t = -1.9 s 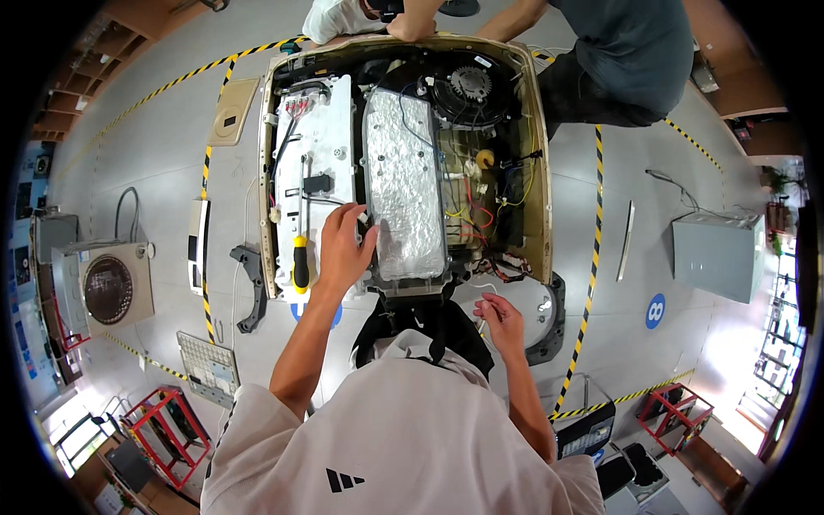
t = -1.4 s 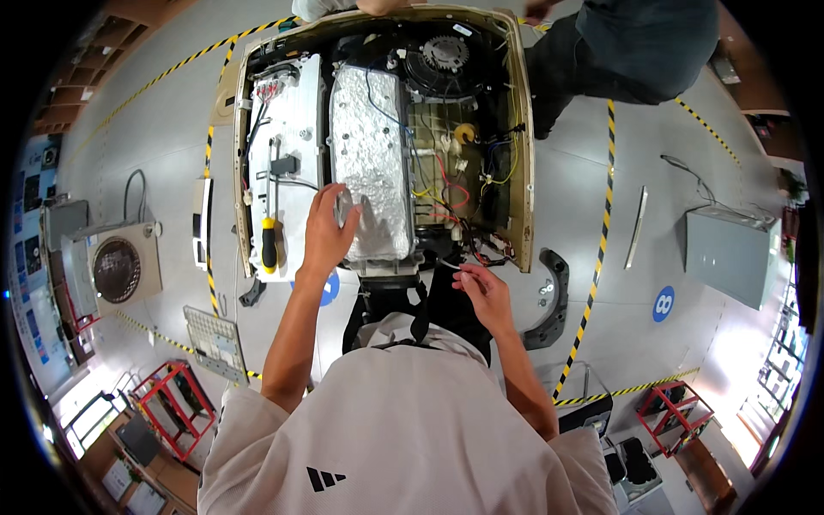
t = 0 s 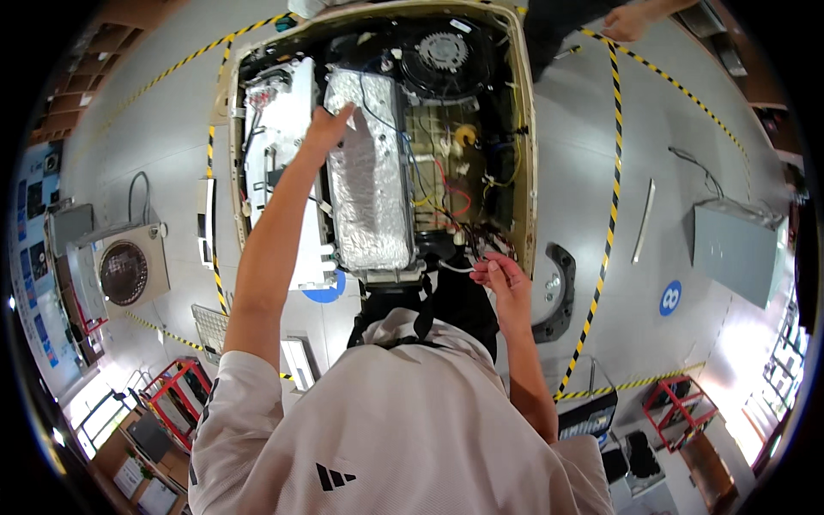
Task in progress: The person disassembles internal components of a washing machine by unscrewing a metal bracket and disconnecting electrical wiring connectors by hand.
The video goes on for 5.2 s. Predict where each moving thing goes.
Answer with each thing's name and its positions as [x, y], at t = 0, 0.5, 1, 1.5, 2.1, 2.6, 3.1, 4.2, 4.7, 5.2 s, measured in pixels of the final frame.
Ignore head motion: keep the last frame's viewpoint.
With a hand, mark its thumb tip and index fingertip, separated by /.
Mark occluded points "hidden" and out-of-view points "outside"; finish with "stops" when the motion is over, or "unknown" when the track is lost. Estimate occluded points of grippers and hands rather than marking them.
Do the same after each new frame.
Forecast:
foil-covered heater duct with black fan housing: [373, 152] [378, 148] [387, 148] [390, 151] [390, 150] [361, 150] [315, 190] [301, 224] [308, 204] [308, 194]
blue wire with white connector: [384, 124] [384, 124] [367, 101] [367, 104] [366, 112] [336, 131] [293, 177] [330, 175] [350, 150] [347, 140]
yellow wire pair: [424, 202] [424, 202] hidden hidden hidden hidden hidden [420, 259] [428, 244] [430, 243]
left hand: [354, 106]/[328, 115] [367, 107]/[324, 115] [374, 112]/[338, 120] [370, 109]/[349, 122] [368, 116]/[366, 119] [328, 145]/[325, 138] [260, 212]/[278, 191] [229, 169]/[247, 153] [229, 147]/[250, 136] [250, 146]/[266, 137]
right hand: [494, 262]/[486, 253] [402, 112]/[424, 108] [385, 108]/[417, 121] [392, 106]/[415, 120] [395, 121]/[414, 127] [354, 144]/[384, 141] [305, 182]/[341, 173] [475, 250]/[471, 221] [448, 265]/[448, 254] [450, 266]/[450, 256]

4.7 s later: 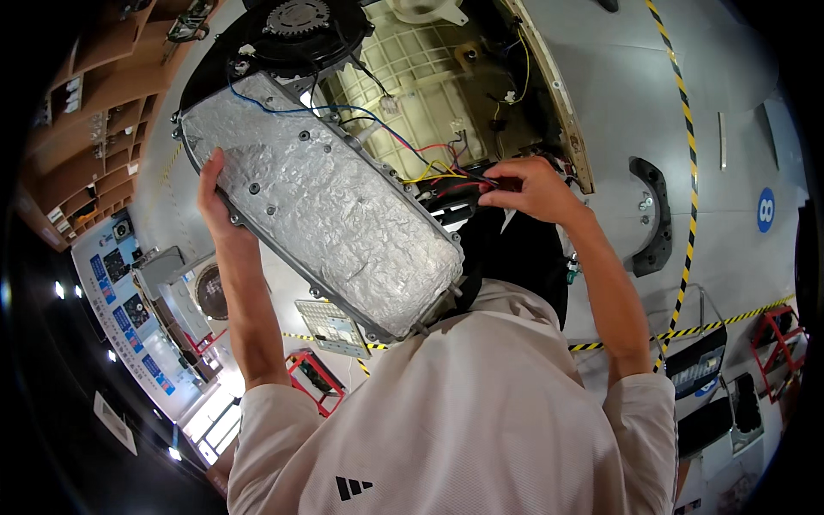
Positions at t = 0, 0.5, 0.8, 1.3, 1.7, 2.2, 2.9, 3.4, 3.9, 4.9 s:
foil-covered heater duct with black fan housing: [303, 174] [304, 169] [297, 166] [293, 142] [328, 139] [362, 117] [356, 105] [369, 116] [373, 117] [387, 117]
blue wire with white connector: [309, 109] [300, 107] [298, 107] [326, 53] [353, 61] [368, 67] [364, 60] [369, 69] [367, 74] [384, 76]
yellow wire pair: [431, 173] [427, 170] [427, 175] [431, 146] [466, 145] [474, 157] [462, 135] [471, 135] [468, 137] [480, 131]
left hand: [215, 155]/[235, 138] [229, 147]/[251, 132] [219, 145]/[235, 131] [222, 85]/[236, 75] [252, 92]/[269, 86] [308, 96]/[323, 91] [314, 76]/[337, 77] [333, 85]/[340, 102] [335, 94]/[326, 112] [339, 105]/[320, 108]
right hand: [487, 194]/[487, 183] [492, 195]/[492, 185] [507, 188]/[502, 185] [498, 189]/[475, 200] [446, 210]/[437, 205] [471, 214]/[475, 198] [465, 187]/[469, 176] [470, 186]/[474, 179] [463, 191]/[468, 184] [463, 184]/[474, 176]

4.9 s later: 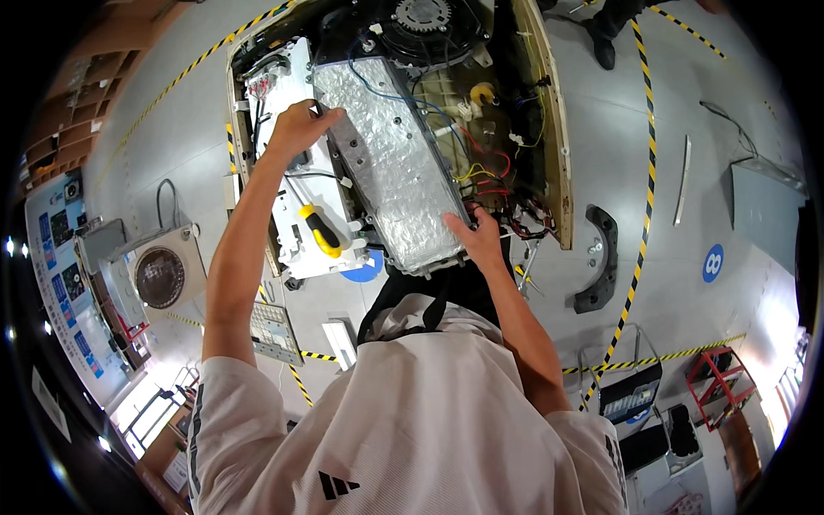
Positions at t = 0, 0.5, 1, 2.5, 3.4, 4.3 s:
blue wire with white connector: [397, 98] [389, 101] [400, 113] [377, 118] [384, 159] [388, 171]
left hand: [339, 114]/[315, 111] [389, 115]/[386, 91] [395, 117]/[400, 112] [321, 93]/[327, 86] [326, 144]/[321, 126] [297, 163]/[301, 139]
right hand: [446, 219]/[454, 210] [450, 221]/[462, 209] [453, 223]/[462, 218] [501, 220]/[498, 214] [503, 201]/[502, 192] [497, 203]/[494, 193]

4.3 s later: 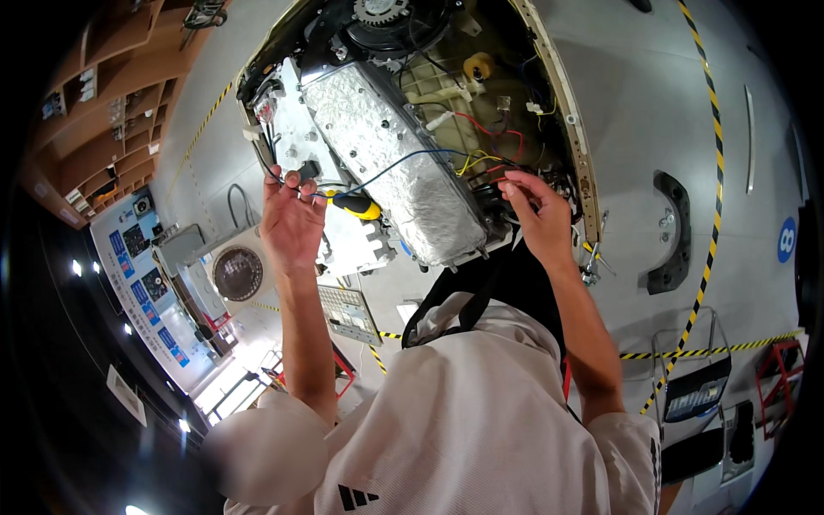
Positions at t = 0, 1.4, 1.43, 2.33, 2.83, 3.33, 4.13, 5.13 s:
blue wire with white connector: [373, 178] [397, 218] [399, 220] [419, 226] [415, 237] [407, 217] [396, 229] [386, 189]
left hand: [281, 190]/[278, 169] [313, 205]/[315, 179] [315, 206]/[318, 181] [347, 193]/[361, 185] [354, 186]/[367, 174] [346, 169]/[359, 150] [342, 156]/[347, 143] [317, 132]/[325, 122]
right hand: [511, 189]/[509, 177] [509, 180]/[513, 161] [508, 180]/[513, 164] [519, 195]/[522, 185] [509, 210]/[505, 207] [518, 226]/[516, 229] [444, 240]/[448, 220] [455, 215]/[465, 188]

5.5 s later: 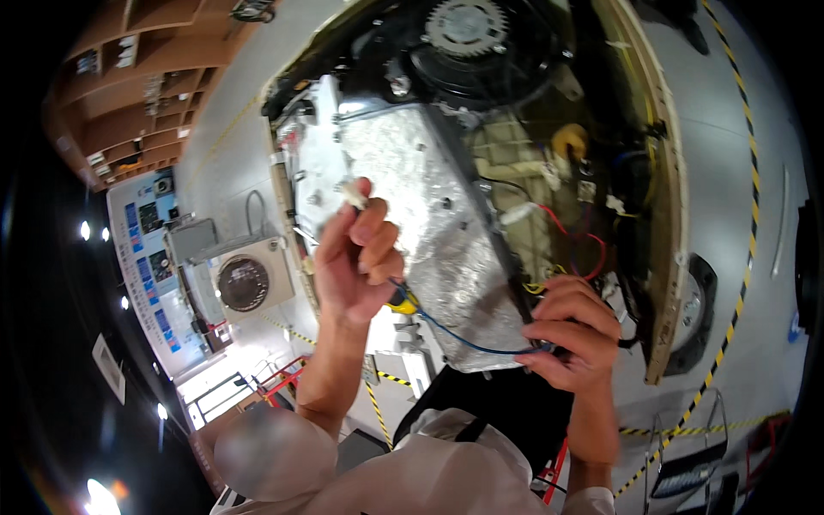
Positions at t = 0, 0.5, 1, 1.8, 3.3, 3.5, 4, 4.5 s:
blue wire with white connector: [451, 335] [470, 333] [427, 260] [470, 118] [563, 177] stops
yellow wire pair: [536, 286] [536, 286] [536, 286] [536, 286] [552, 264] stops
left hand: [343, 203]/[363, 184] [348, 213]/[368, 202] [263, 221]/[277, 205] [311, 211]/[317, 201] [509, 273]/[517, 268] [506, 272]/[516, 267] [492, 288]/[514, 279] [502, 284]/[512, 275]
right hand: [513, 361]/[535, 329] [519, 357]/[543, 326] [576, 322]/[595, 295] [579, 330]/[588, 320] [584, 337]/[592, 326] [583, 338]/[590, 327] [570, 335]/[576, 324] [559, 320]/[558, 312]

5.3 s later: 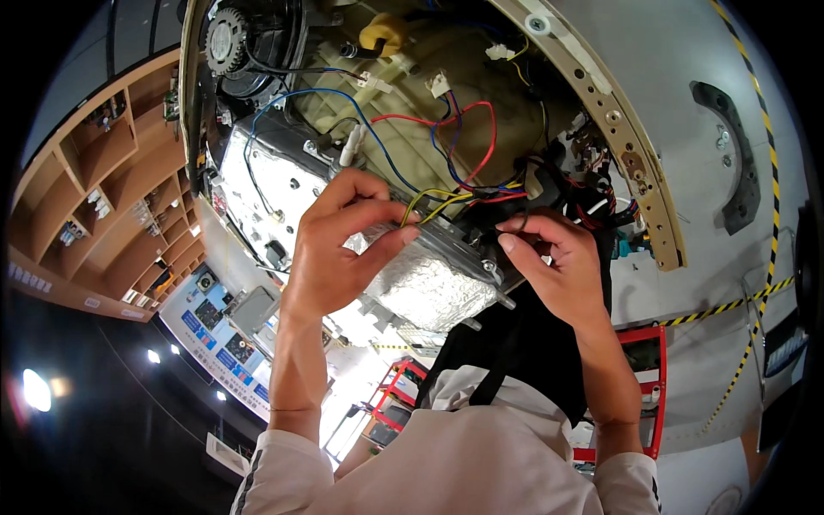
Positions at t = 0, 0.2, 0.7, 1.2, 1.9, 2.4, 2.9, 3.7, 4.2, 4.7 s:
yellow wire pair: [429, 200] [425, 211] [433, 216] [437, 211] [424, 199] [429, 178] stops
left hand: [408, 231]/[406, 213] [396, 244]/[396, 228] [404, 252]/[406, 236] [419, 252]/[419, 235] [400, 237]/[393, 218] [401, 216]/[403, 206] [405, 217]/[397, 206] [385, 217]/[379, 205] [389, 209]/[389, 194] [394, 217]/[396, 195]

